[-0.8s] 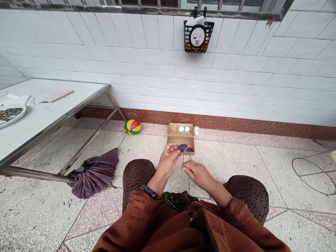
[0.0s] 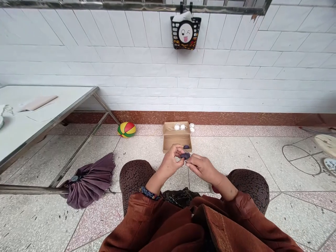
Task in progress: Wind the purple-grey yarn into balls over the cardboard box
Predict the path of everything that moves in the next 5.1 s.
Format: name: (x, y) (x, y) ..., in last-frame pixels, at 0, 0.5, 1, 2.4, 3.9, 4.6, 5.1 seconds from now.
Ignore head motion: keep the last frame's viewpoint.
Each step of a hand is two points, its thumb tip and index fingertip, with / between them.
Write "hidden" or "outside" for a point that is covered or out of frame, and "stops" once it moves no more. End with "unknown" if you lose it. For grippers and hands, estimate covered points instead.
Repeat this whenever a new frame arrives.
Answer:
small purple-grey yarn ball: (185, 156) (189, 159) (190, 162) (183, 162) (176, 158) (172, 157) (173, 157)
left hand: (184, 160)/(183, 148) (190, 160)/(186, 155) (190, 163)/(187, 158) (183, 166)/(180, 158) (177, 161)/(171, 154) (173, 159)/(167, 152) (171, 160)/(167, 153)
right hand: (187, 164)/(186, 166) (192, 155)/(193, 158) (192, 154)/(193, 158) (184, 152)/(184, 156) (179, 170)/(178, 174) (175, 173)/(175, 176) (176, 161)/(175, 163)

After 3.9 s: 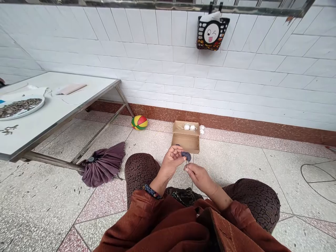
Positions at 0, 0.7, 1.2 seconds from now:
right hand: (187, 168)/(186, 171) (183, 170)/(182, 173) (186, 158)/(184, 161)

